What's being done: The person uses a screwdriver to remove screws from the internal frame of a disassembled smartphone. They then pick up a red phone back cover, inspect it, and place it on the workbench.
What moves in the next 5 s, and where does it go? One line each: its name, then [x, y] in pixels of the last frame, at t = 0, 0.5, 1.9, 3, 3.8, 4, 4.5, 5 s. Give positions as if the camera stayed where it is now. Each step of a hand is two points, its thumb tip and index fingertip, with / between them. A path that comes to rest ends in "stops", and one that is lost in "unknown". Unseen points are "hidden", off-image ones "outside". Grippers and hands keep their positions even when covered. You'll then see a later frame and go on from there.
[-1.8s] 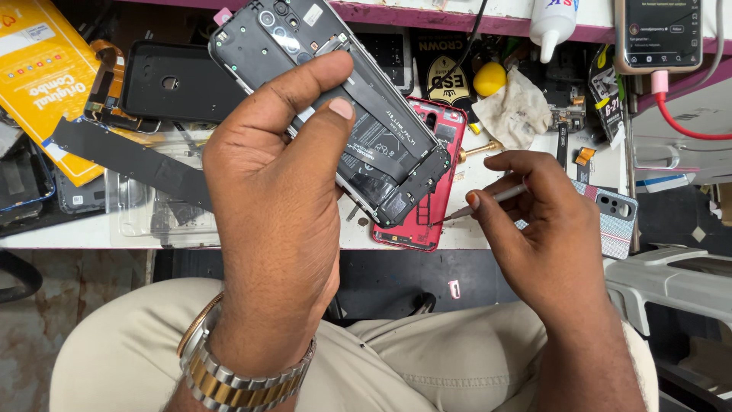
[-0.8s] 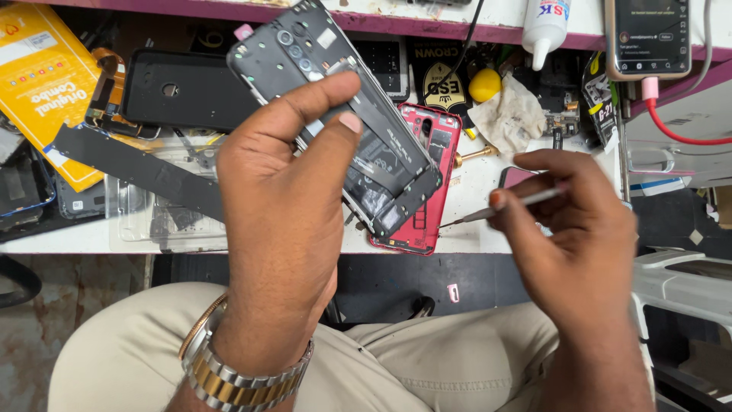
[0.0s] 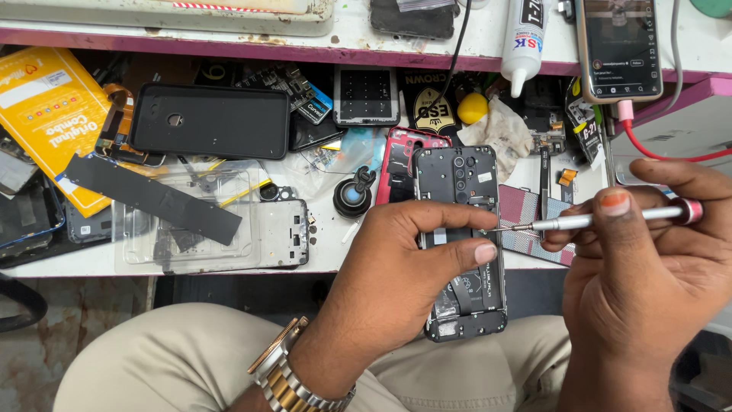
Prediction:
disassembled black smartphone: [460, 243] [450, 231] [449, 220] [464, 248] [476, 252] [473, 251] [464, 255] [477, 267]
silver precision screwdriver with red cap: [595, 220] [594, 219] [599, 235] [650, 242] [623, 225] [602, 220] [597, 210] [595, 211]
left hand: [491, 252]/[496, 231] [480, 236]/[482, 230] [475, 239]/[474, 227] [497, 251]/[489, 242] [504, 269]/[497, 269] [497, 272]/[488, 270] [491, 271]/[484, 272] [498, 270]/[502, 259]
right hand: [612, 195]/[645, 178] [579, 220]/[654, 170] [558, 247]/[690, 202] [601, 242]/outside [570, 230]/[707, 214] [562, 217]/[685, 195] [586, 212]/[640, 196] [574, 198]/[645, 176]

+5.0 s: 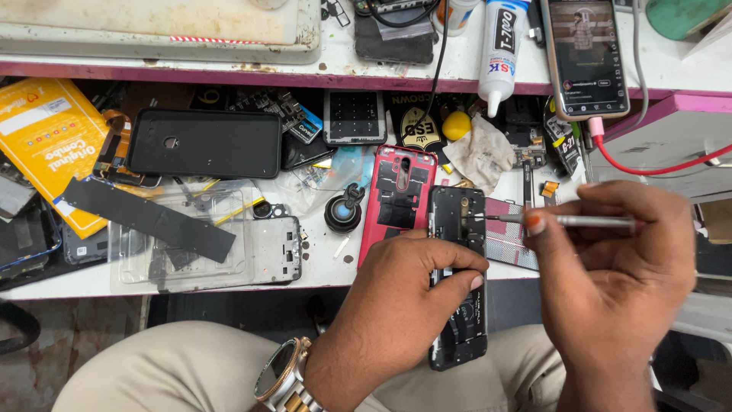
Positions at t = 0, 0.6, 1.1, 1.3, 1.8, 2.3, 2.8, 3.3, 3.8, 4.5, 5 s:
disassembled black smartphone: [459, 276] [453, 261] [440, 232] [440, 233] [433, 220] [391, 189] [373, 183] [364, 182] [362, 179] [360, 184] [372, 182]
silver precision screwdriver with red cap: [560, 220] [571, 210] [585, 244] [582, 241] [585, 233] [583, 239] [523, 233] [514, 223] [508, 223] [502, 226] [606, 114]
left hand: [477, 278]/[481, 267] [471, 269]/[476, 255] [462, 250]/[467, 231] [463, 250]/[468, 231] [461, 232]/[459, 203] [398, 205]/[402, 167] [388, 198]/[390, 159] [381, 196]/[384, 158] [379, 190]/[381, 152] [374, 195]/[373, 158] [384, 200]/[379, 157]
right hand: [541, 208]/[601, 187] [536, 210]/[657, 170] [550, 234]/[677, 206] [547, 231]/[664, 201] [540, 227]/[672, 188] [544, 242]/[650, 217] [496, 231]/[559, 201] [498, 232]/[544, 210] [490, 218]/[540, 201] [482, 226]/[526, 191] [603, 103]/[647, 68]

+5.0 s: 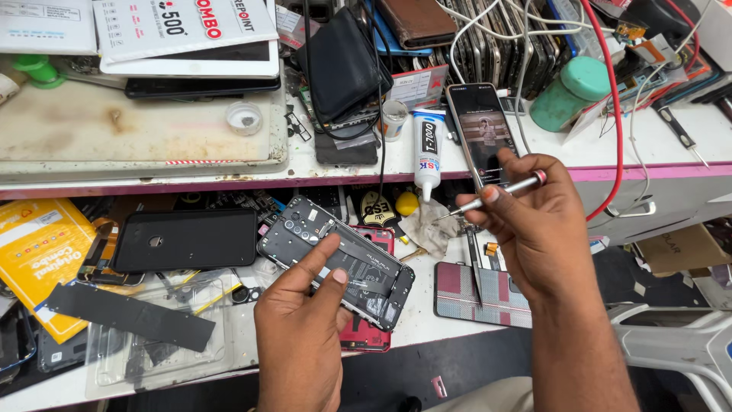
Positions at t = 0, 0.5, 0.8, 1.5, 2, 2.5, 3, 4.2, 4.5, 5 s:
disassembled black smartphone: [335, 262] [338, 263] [329, 250] [314, 272] [310, 283] [315, 284] [304, 281] [415, 327] stops
silver precision screwdriver with red cap: [496, 196] [492, 178] [480, 284] [421, 311] [417, 314] [412, 323] [423, 322] [490, 309] [487, 311] [495, 319]
left hand: [345, 276]/[339, 241] [344, 270]/[343, 237] [335, 254]/[333, 220] [308, 276]/[310, 242] [306, 285]/[308, 255] [312, 285]/[314, 258] [306, 282]/[308, 255] [411, 314]/[425, 308] [409, 317]/[422, 313] [408, 318]/[420, 312]
right hand: [491, 189]/[514, 164] [495, 166]/[517, 143] [477, 287]/[502, 247] [419, 320]/[426, 282] [413, 322]/[421, 289] [412, 335]/[411, 290] [423, 326]/[428, 287] [488, 312]/[531, 291] [478, 320]/[528, 280] [486, 323]/[550, 293]

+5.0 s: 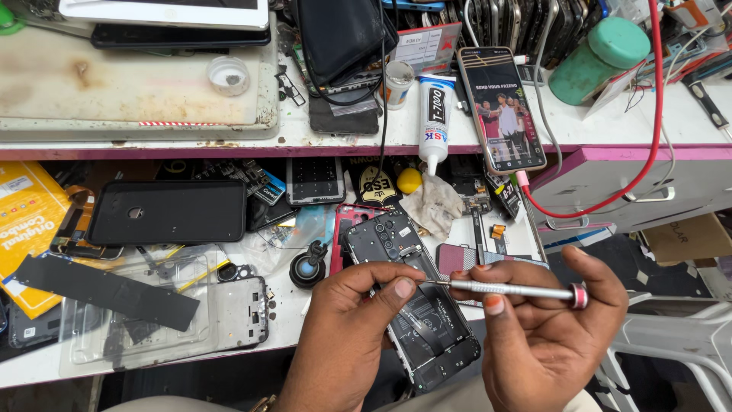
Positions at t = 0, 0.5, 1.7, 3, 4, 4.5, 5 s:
disassembled black smartphone: [412, 298] [414, 297] [409, 297] [351, 254] [344, 252] stops
silver precision screwdriver with red cap: [506, 288] [507, 288] [483, 284] [478, 296] [464, 293] [458, 293] [455, 290]
left hand: [408, 285]/[422, 279] [415, 289]/[426, 279] [412, 288]/[422, 278] [363, 253]/[376, 247] [365, 258]/[374, 249] [360, 250]/[368, 243] [359, 249]/[368, 242]
right hand: [495, 293]/[572, 261] [499, 294]/[569, 263] [476, 290]/[537, 251] [462, 303]/[519, 260] [448, 300]/[475, 266] [445, 301]/[463, 281] [437, 293]/[461, 269]

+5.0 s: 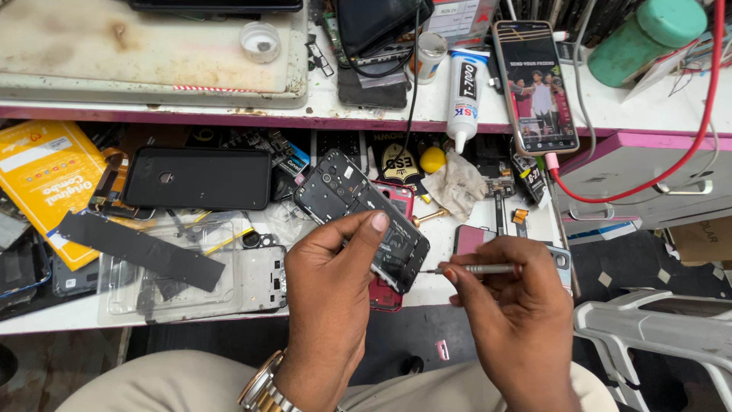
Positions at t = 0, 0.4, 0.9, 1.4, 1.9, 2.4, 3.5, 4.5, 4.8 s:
disassembled black smartphone: [361, 221] [390, 232] [416, 247] [413, 243] [419, 249] [421, 252] [366, 214] stops
silver precision screwdriver with red cap: [475, 269] [530, 265] [514, 262] [515, 263] [513, 258] [517, 256] [546, 268] [490, 248] [487, 249]
left hand: [379, 222]/[389, 217] [414, 250]/[418, 238] [433, 262]/[438, 252] [433, 260]/[437, 252] [435, 262]/[440, 252] [442, 268]/[400, 180] [376, 231]/[360, 197] [379, 234]/[366, 199] [384, 241]/[375, 202]
right hand: [456, 271]/[482, 248] [523, 258]/[573, 231] [524, 260]/[556, 235] [519, 253]/[555, 242] [509, 262]/[557, 225] [515, 261]/[568, 225] [525, 266]/[598, 262] [481, 258]/[516, 242] [478, 250]/[505, 235]

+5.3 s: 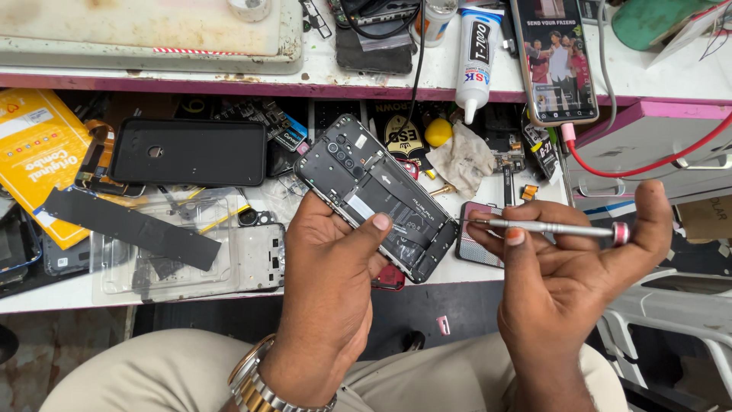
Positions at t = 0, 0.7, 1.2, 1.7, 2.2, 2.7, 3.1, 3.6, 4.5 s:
silver precision screwdriver with red cap: [542, 227] [544, 229] [510, 229] [507, 230] [505, 227] [501, 229] [500, 228] [499, 229] [494, 232]
right hand: [519, 230]/[651, 191] [516, 232]/[643, 196] [490, 243]/[547, 208] [483, 223]/[531, 209] [480, 235]/[542, 191] [482, 240]/[536, 188] [481, 232]/[533, 191] [487, 235]/[517, 217] [482, 234]/[504, 214]

